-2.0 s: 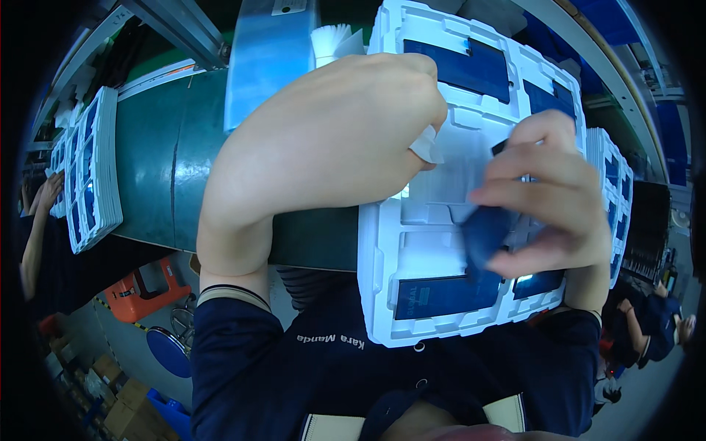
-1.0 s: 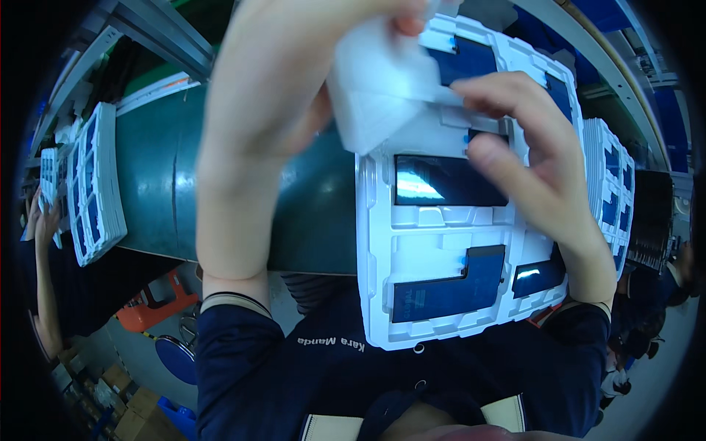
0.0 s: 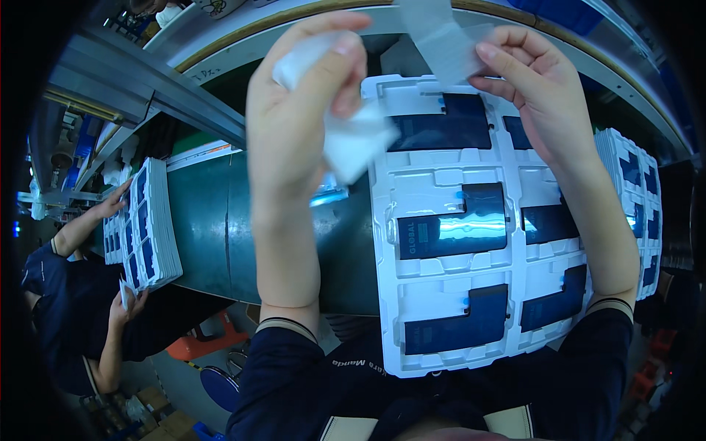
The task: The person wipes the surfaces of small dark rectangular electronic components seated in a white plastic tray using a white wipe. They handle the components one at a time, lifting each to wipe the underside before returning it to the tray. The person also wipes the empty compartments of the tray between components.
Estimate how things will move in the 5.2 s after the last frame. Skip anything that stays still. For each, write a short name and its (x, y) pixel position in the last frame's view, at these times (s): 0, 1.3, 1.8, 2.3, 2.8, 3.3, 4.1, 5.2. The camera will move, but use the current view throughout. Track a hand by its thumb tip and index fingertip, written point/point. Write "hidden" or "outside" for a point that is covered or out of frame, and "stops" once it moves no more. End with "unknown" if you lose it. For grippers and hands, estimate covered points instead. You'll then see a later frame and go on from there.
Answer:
dark L-shaped battery: (441, 129) (443, 225) (442, 156) (452, 129) (424, 127) (395, 126) stops
dark L-shaped battery: (518, 132) (518, 132) (518, 132) (518, 132) (518, 132) (547, 132) (562, 210) (550, 133)
bunch of white wipe sheets: (340, 110) (365, 184) (363, 130) (396, 120) (460, 74) (503, 131) (508, 185) (501, 125)
thin white wipe sheet: (441, 39) (445, 118) (424, 114) hidden hidden hidden hidden hidden
thin white wipe sheet: hidden hidden hidden hidden (515, 57) (564, 81) (545, 126) hidden
left hand: (353, 62)/(370, 49) (384, 212)/(380, 194) (402, 154)/(394, 146) (417, 125)/(412, 99) (469, 24)/outside (513, 145)/(498, 116) (521, 210)/(515, 190) (517, 133)/(518, 110)
right hand: (490, 52)/(476, 43) (457, 115)/(454, 99) (467, 91)/(461, 65) (465, 105)/(460, 82) (512, 85)/(493, 52) (595, 93)/(590, 81) (546, 126)/(539, 107) (566, 119)/(560, 115)

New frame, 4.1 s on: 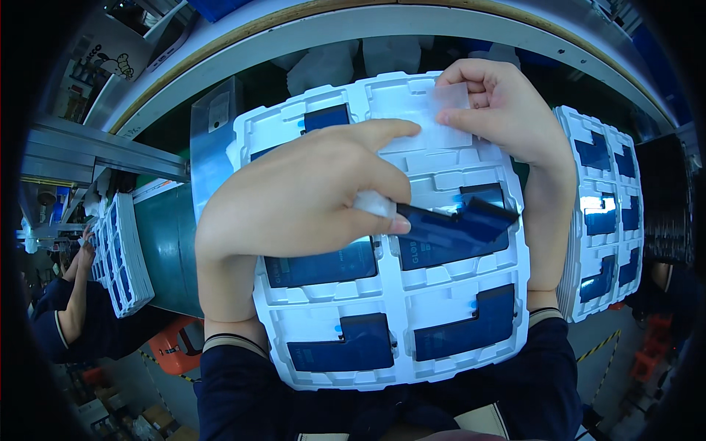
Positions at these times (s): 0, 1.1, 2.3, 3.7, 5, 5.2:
dark L-shaped battery: (455, 226) (446, 128) hidden (442, 162) stops
dark L-shaped battery: (455, 248) (455, 248) (455, 248) (470, 325) (458, 239) (455, 226)
bunch of white wipe sheets: (375, 204) (386, 129) (339, 192) (408, 323) (383, 355) (361, 391)
thin white wipe sheet: hidden hidden (443, 92) (458, 232) hidden hidden
left hand: (392, 231)/(387, 207) (407, 136)/(411, 106) (387, 134)/(398, 67) (420, 333)/(415, 316) (424, 369)/(421, 177) (412, 415)/(420, 308)
right hand: (449, 118)/(442, 97) (479, 105)/(476, 101) (497, 152)/(497, 120) (477, 217)/(476, 195) (490, 368)/(490, 267) (462, 370)/(480, 340)

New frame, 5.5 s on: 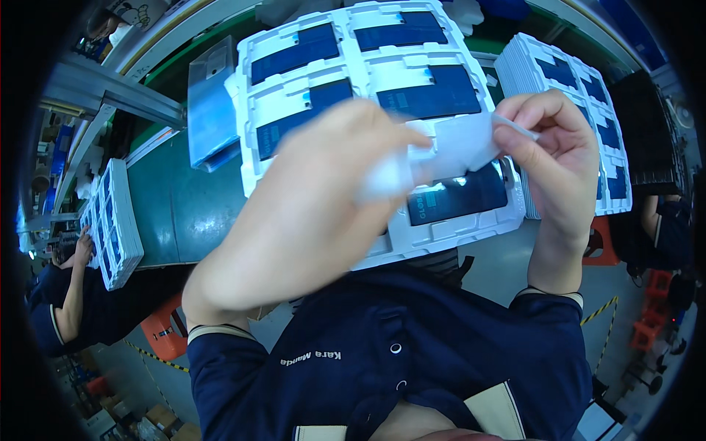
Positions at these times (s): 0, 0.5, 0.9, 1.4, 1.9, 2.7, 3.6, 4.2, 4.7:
dark L-shaped battery: (458, 197) (460, 205) (466, 195) (487, 303) (484, 272) (485, 185) (454, 193) stops
bunch of white wipe sheets: (384, 179) (444, 238) (338, 218) (336, 228) (334, 239) (428, 211) (388, 222) (165, 201) (208, 187)
thin white wipe sheet: (458, 146) (526, 111) (480, 118) (449, 194) (447, 196) (464, 166) hidden hidden hidden
white plastic tray of batteries: (590, 121) (590, 121) (590, 121) (590, 121) (590, 121) (590, 121) (590, 121) (598, 118) (533, 87)
dark L-shaped battery: (586, 177) (586, 177) (586, 177) (586, 177) (586, 177) (586, 177) (586, 177) (586, 177) (578, 190)
dark L-shaped battery: (576, 119) (576, 119) (576, 119) (576, 119) (576, 119) (576, 119) (576, 119) (576, 119) (522, 74)
left hand: (410, 185)/(409, 135) (435, 243)/(426, 219) (451, 265)/(429, 228) (413, 324)/(411, 311) (412, 301)/(408, 290) (439, 223)/(422, 205) (409, 235)/(426, 161) (205, 187)/(201, 153) (237, 170)/(229, 148)
right hand: (503, 137)/(512, 119) (540, 113)/(538, 93) (518, 120)/(519, 103) (478, 181)/(474, 168) (479, 182)/(481, 173) (585, 157)/(591, 133) (646, 219)/(634, 203) (644, 193)/(638, 175) (618, 199)/(599, 164)

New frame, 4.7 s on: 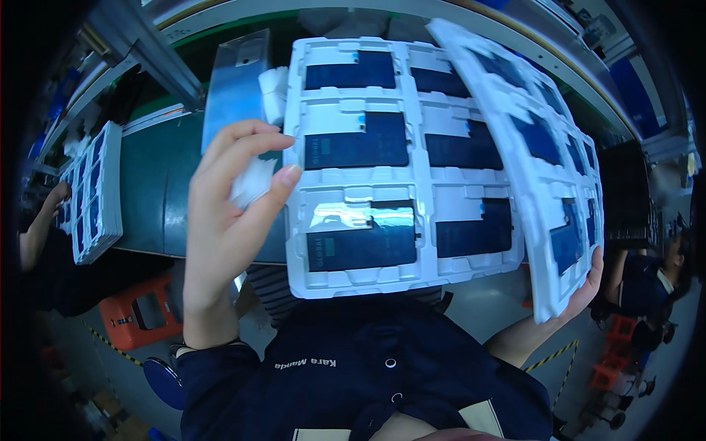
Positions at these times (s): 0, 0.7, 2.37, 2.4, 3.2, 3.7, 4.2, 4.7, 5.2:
bunch of white wipe sheets: (254, 182) (291, 201) (317, 270) (321, 269) (308, 321) (285, 298) (316, 239) (261, 193) (305, 144)
thin white wipe sheet: hidden hidden (430, 192) (431, 188) (354, 226) (350, 230) hidden hidden hidden
white plastic tray of batteries: (546, 154) (411, 147) (407, 153) stops
dark L-shaped battery: (566, 243) (371, 245) (371, 245) (371, 245) (364, 280) (360, 304) (378, 243) (360, 247) (360, 247)
dark L-shaped battery: (537, 140) (354, 144) stops
left hand: (293, 173)/(287, 147) (308, 192)/(294, 142) (323, 275)/(318, 238) (328, 274)/(322, 238) (325, 329)/(314, 318) (313, 312)/(306, 290) (340, 257)/(337, 226) (302, 193)/(309, 169) (299, 94)/(317, 64)
right hand: (596, 252)/(585, 223) (476, 288)/(421, 293) (459, 203)/(471, 172) (463, 200)/(473, 171) (383, 227)/(385, 209) (397, 220)/(392, 186) (419, 203)/(420, 180) (397, 222)/(404, 193) (355, 137)/(348, 116)

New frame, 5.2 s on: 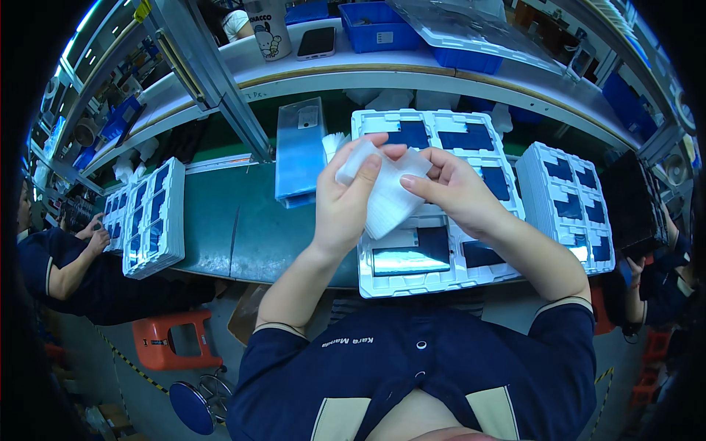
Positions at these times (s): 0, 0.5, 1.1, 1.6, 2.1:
bunch of white wipe sheets: (377, 187) (341, 170) (360, 194) (351, 221) (373, 180)
thin white wipe sheet: (410, 171) (402, 155) (422, 165) (401, 189) hidden
dark L-shaped battery: (402, 192) (402, 192) (406, 202) (395, 246) (414, 183)
left hand: (376, 157)/(381, 138) (363, 163)/(365, 156) (369, 215)/(364, 200) (358, 239)/(360, 226) (387, 194)/(385, 184)
right hand: (407, 184)/(400, 172) (434, 155)/(426, 150) (434, 156)/(433, 151) (425, 188)/(424, 180) (426, 172)/(418, 149)

